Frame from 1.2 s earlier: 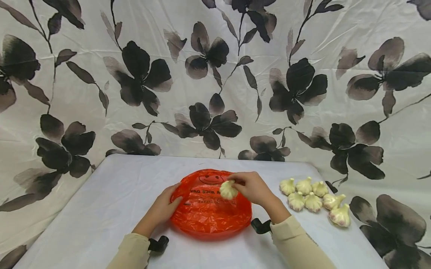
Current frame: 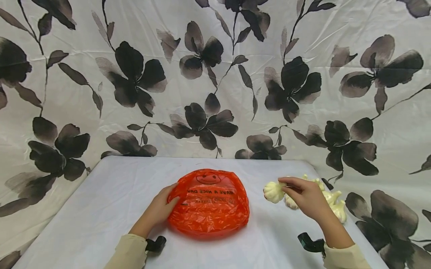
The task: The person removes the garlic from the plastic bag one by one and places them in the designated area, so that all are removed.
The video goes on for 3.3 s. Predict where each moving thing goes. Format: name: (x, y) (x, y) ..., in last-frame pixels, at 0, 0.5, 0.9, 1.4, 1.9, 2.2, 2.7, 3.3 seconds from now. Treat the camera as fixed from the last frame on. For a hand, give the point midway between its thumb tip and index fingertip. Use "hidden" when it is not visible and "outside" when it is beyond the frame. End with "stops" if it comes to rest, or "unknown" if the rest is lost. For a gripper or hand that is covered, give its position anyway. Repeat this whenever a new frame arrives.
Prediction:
white garlic bulb: (273, 192) (294, 192) (308, 197) (318, 204) (321, 213) (321, 214) (319, 214) (317, 215)
right hand: (273, 184) (293, 186) (305, 191) (314, 198) (317, 204) (316, 205) (313, 206) (309, 203)

